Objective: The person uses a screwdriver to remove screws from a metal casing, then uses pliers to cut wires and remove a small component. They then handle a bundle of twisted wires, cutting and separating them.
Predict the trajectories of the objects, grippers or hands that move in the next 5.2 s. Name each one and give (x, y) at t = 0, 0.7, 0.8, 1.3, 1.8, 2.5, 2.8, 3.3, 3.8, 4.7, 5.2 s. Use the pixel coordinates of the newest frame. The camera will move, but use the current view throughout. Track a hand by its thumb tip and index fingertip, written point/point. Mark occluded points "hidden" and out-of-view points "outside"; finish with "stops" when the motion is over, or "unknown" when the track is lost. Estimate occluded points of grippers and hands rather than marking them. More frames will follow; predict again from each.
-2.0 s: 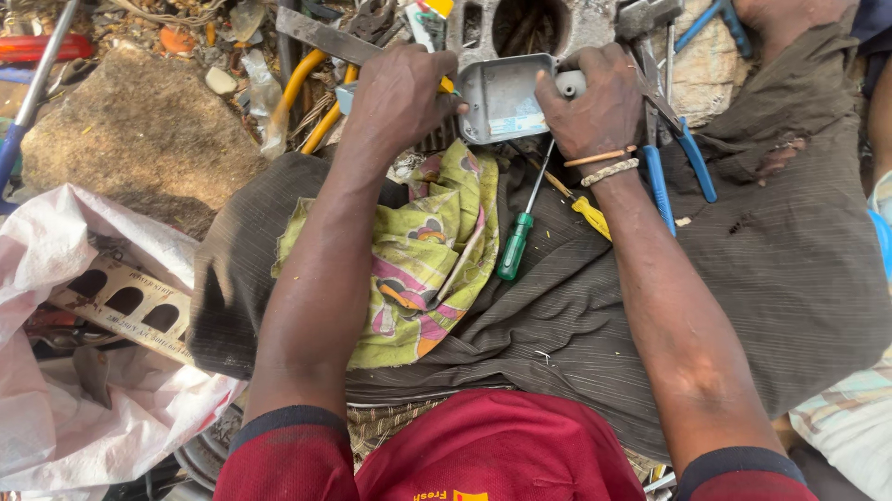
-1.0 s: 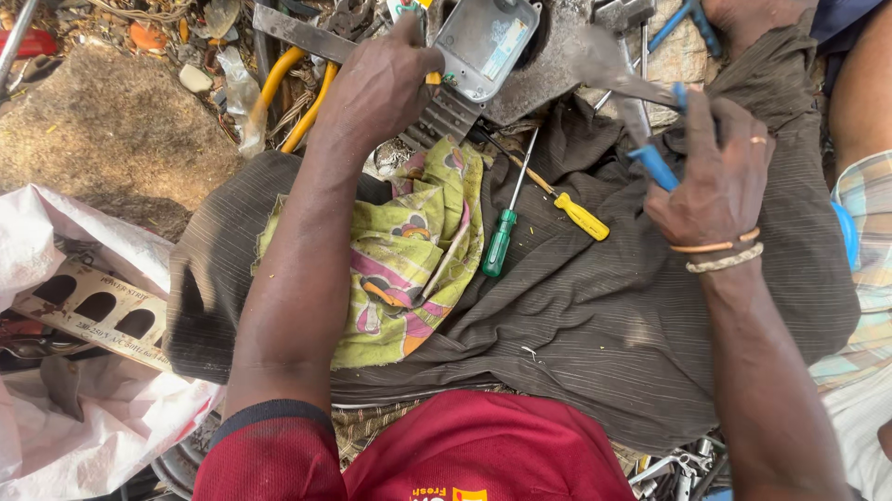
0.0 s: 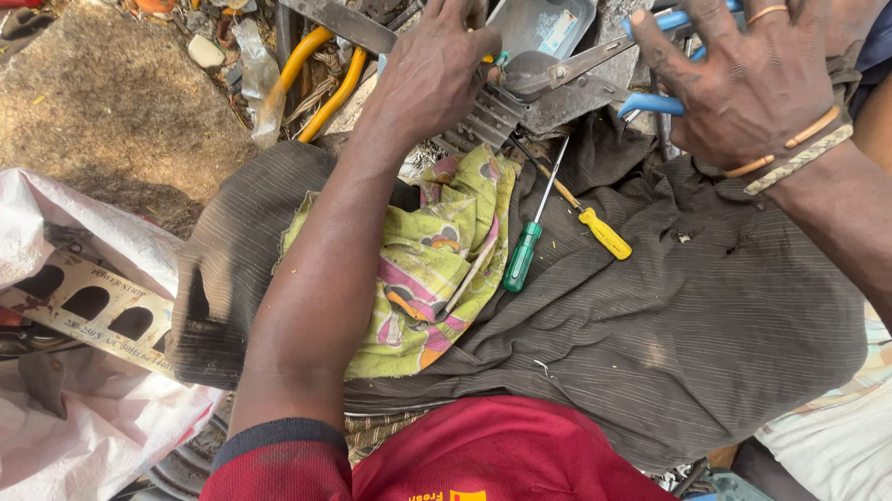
gray metal lamp casing: (532, 39) (532, 39) (532, 39) (532, 39) (507, 14) (539, 93) (633, 141) hidden hidden hidden hidden
blue-handled metal snips: (585, 70) (568, 81) (566, 82) (669, 154) (658, 155) (668, 167) (676, 174) (648, 133) (647, 136) (740, 204) (683, 182)
wire bundle with yellow connectors, green and red leads: (491, 58) (496, 37) (488, 32) outside outside outside (440, 4) (440, 4) (440, 4) (440, 4) (406, 42)
left hand: (489, 71)/(488, 50) (501, 51)/(489, 36) (497, 43)/(485, 24) outside (526, 79)/outside (468, 34)/outside (652, 151)/(568, 55) unknown
right hand: (675, 107)/(652, 28) (653, 118)/(638, 47) (651, 120)/(638, 52) (646, 210)/(713, 159) (660, 187)/(698, 157) (662, 189)/(682, 165) (655, 189)/(674, 164) (638, 181)/(650, 161) (624, 168)/(637, 146) (707, 217)/(728, 188) (660, 209)/(675, 187)

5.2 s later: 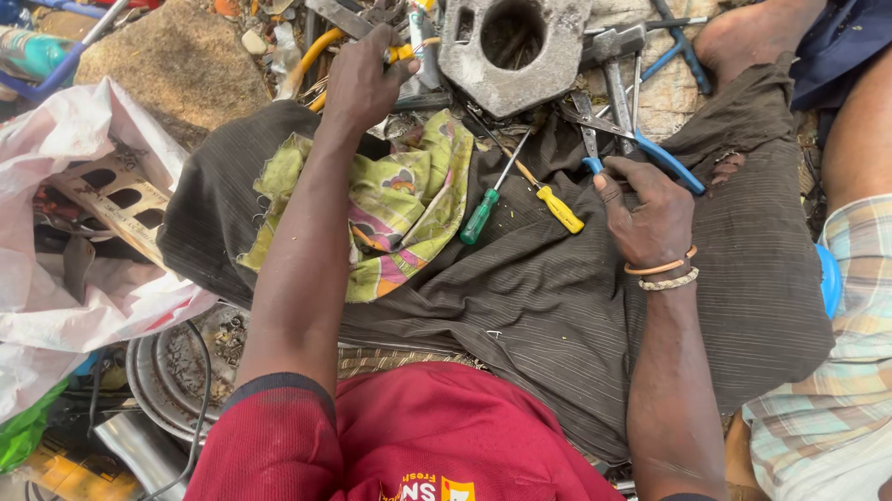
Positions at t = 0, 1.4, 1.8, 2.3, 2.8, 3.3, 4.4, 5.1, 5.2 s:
blue-handled metal snips: (602, 136) (643, 124) (605, 150) (501, 150) (556, 97) (529, 72) (518, 94) (501, 69) (504, 64)
gray rectangular battery pack: (424, 49) (442, 55) (422, 31) (435, 27) (434, 24) (466, 39) (462, 30) (455, 15) (462, 23)
wire bundle with yellow connectors, green and red leads: (404, 52) hidden (432, 95) (443, 88) (433, 91) (445, 105) (491, 70) outside (515, 4)
left hand: (419, 62)/(396, 46) (421, 78)/(429, 17) (430, 55)/(401, 31) (444, 37)/(429, 29) (436, 22)/outside (460, 31)/(449, 16) (438, 17)/(437, 21) outside outside
right hand: (598, 176)/(610, 157) (703, 168)/(718, 160) (558, 187)/(551, 143) (502, 188)/(460, 169) (588, 157)/(607, 88) (584, 113)/(565, 35) (546, 133)/(562, 77) (476, 126)/(518, 99) (478, 122)/(522, 92)

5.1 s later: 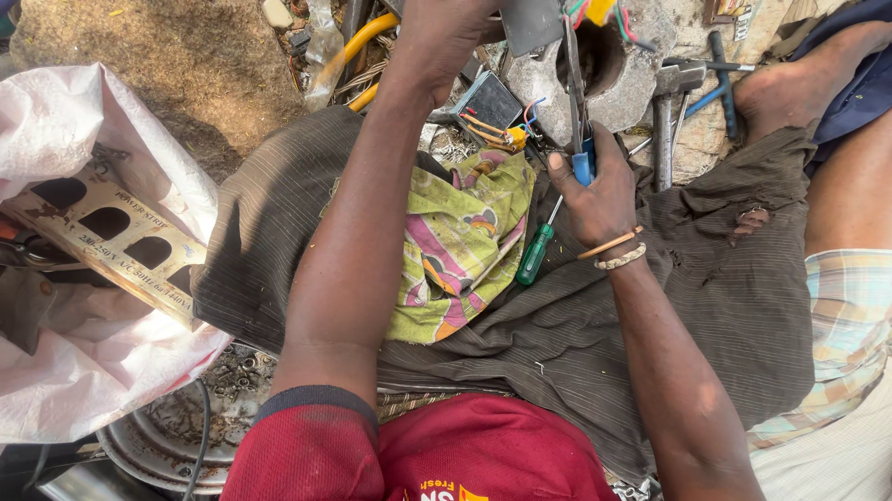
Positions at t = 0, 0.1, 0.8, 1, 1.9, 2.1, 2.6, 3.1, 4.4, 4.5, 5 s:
blue-handled metal snips: (577, 97) (580, 93) (586, 89) (571, 91) (602, 198) (618, 200) (660, 194) (738, 205) (698, 193) (702, 193) (718, 188)
gray rectangular battery pack: (531, 24) (537, 34) (545, 34) (534, 37) (456, 2) (455, 63) hidden hidden hidden hidden hidden
wire bundle with yellow connectors, green and red leads: (599, 13) (603, 28) (615, 19) (605, 19) hidden hidden (467, 32) (467, 32) hidden hidden hidden
left hand: outside outside (527, 7)/outside outside outside (454, 118)/(424, 33) outside (506, 135)/(487, 106) (423, 36)/(434, 24) (230, 126)/(249, 105) (464, 397)/(465, 347)
right hand: (545, 158)/(581, 128) (546, 153)/(587, 121) (551, 139)/(608, 106) (535, 141)/(570, 134) (575, 230)/(569, 208) (597, 233)/(586, 221) (634, 235)/(625, 217) (717, 221)/(711, 203) (668, 210)/(683, 191) (674, 208)/(686, 193) (692, 200)/(710, 178)

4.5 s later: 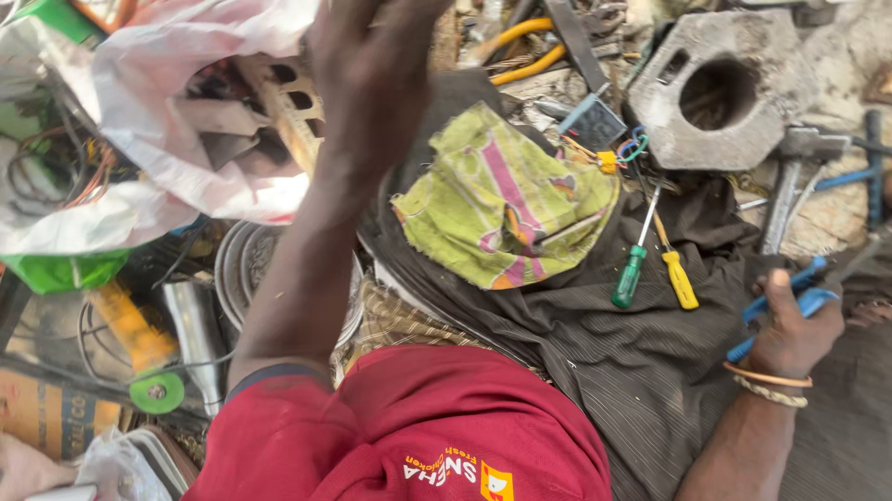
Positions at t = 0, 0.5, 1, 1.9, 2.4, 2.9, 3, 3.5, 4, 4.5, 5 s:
blue-handled metal snips: (819, 278) (821, 287) (871, 332) (886, 371) outside outside outside (843, 169) (813, 171) (725, 199) (725, 199)
gray rectangular battery pack: (592, 124) (592, 124) (592, 124) (592, 124) (610, 107) (628, 89) (671, 90) (728, 128) outside outside outside
wire bundle with yellow connectors, blue and red leads: (605, 160) (605, 160) (605, 160) (605, 160) (605, 160) (635, 165) (706, 146) (749, 120) outside outside hidden
short green wire piece: (631, 147) (631, 147) (631, 147) (631, 147) (670, 136) (712, 124) (721, 121) (752, 81) (736, 88) (725, 92) (714, 97)
left hand: (407, 30)/(426, 9) (490, 332)/(508, 283) (443, 340)/(470, 317) outside unknown
right hand: (776, 276)/(798, 266) (800, 270)/(830, 255) (810, 296)/(830, 284) (832, 315)/(848, 298) (822, 321)/(822, 295) (807, 320)/(812, 266) (795, 314)/(823, 268) (741, 228)/(769, 214) (749, 241)/(824, 218) (709, 123)/(708, 126) (741, 113)/(740, 117)

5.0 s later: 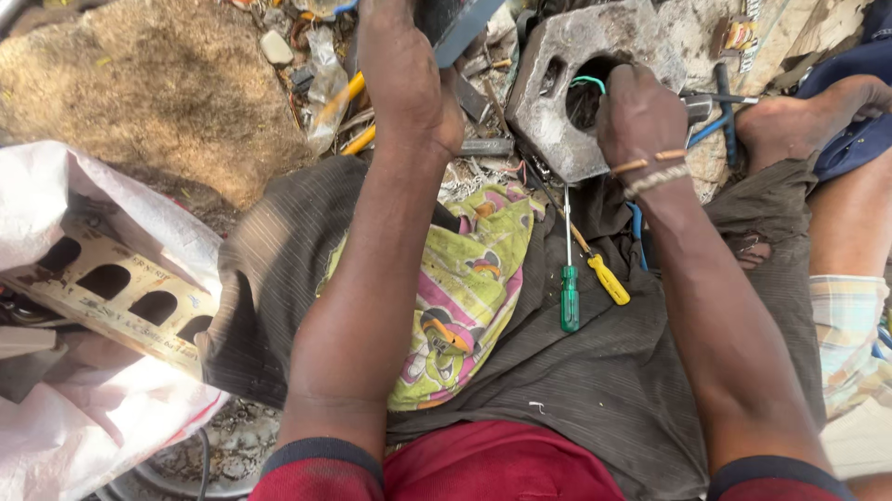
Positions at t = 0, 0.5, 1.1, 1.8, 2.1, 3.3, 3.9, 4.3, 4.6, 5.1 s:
blue-handled metal snips: (638, 223) (638, 223) (638, 223) (638, 223) (638, 223) (653, 198) (743, 218) (659, 205) (661, 202) (647, 190)
gray rectangular battery pack: (457, 24) (442, 43) outside outside (514, 67) (642, 138) (619, 145) (613, 170) (640, 139) (610, 192)
wire bundle with yellow connectors, blue and red leads: hidden hidden outside outside outside (613, 103) (583, 70) (607, 104) (615, 141) (606, 125)
short green wire piece: (588, 84) (582, 90) (573, 99) outside outside hidden hidden hidden hidden hidden
left hand: outside outside outside outside outside (578, 118)/(575, 95) (585, 92)/(563, 82) (599, 127)/(575, 110) (599, 146)/(599, 117) (601, 141)/(607, 107)
right hand: (615, 92)/(615, 95) (511, 172)/(514, 164) (576, 106)/(580, 107) (454, 244)/(461, 227) (612, 229)/(613, 219) (664, 214)/(682, 205) (699, 277)/(671, 192) (638, 251)/(683, 196) (657, 260)/(703, 204) (684, 243)/(698, 178)

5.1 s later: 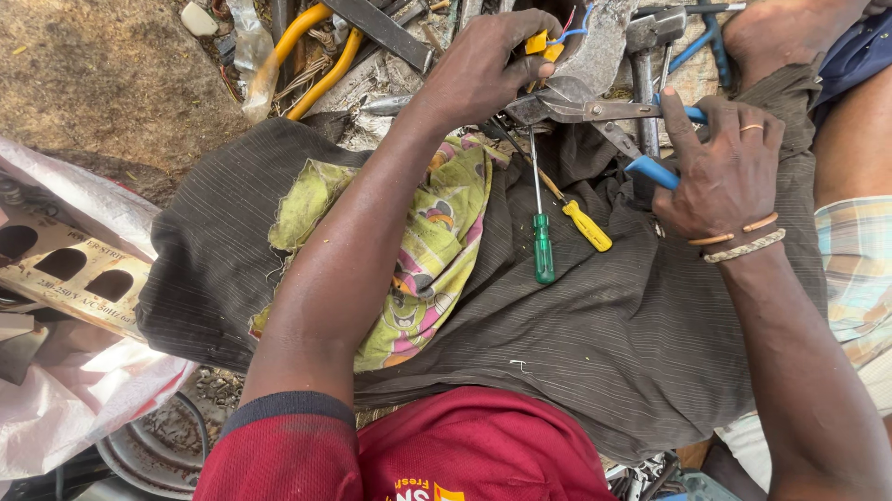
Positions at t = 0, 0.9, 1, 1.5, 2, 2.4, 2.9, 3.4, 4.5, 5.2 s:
blue-handled metal snips: (616, 120) (591, 106) (592, 108) (590, 115) (576, 129) (573, 120) (570, 120) (562, 129) (643, 170) (655, 202)
gray rectangular battery pack: (527, 109) (527, 113) (527, 113) (529, 111) hidden hidden hidden hidden (536, 32) (511, 37)
wire bundle with yellow connectors, blue and red leads: (545, 46) (547, 50) (545, 51) (545, 39) (551, 45) (552, 51) (555, 48) (550, 30) outside hidden
left hand: (554, 71)/(557, 31) (560, 72)/(559, 33) (561, 70)/(560, 32) (559, 58)/(555, 25) (566, 66)/(562, 32) (569, 73)/(565, 34) (573, 68)/(566, 30) (570, 43)/(566, 16) outside (516, 92)/(509, 1)
right hand: (669, 175)/(669, 96) (675, 148)/(657, 72) (677, 150)/(658, 76) (665, 154)/(657, 83) (655, 163)/(655, 100) (657, 147)/(653, 84) (655, 150)/(649, 89) (644, 160)/(642, 97) (690, 152)/(736, 108) (623, 188)/(662, 149)

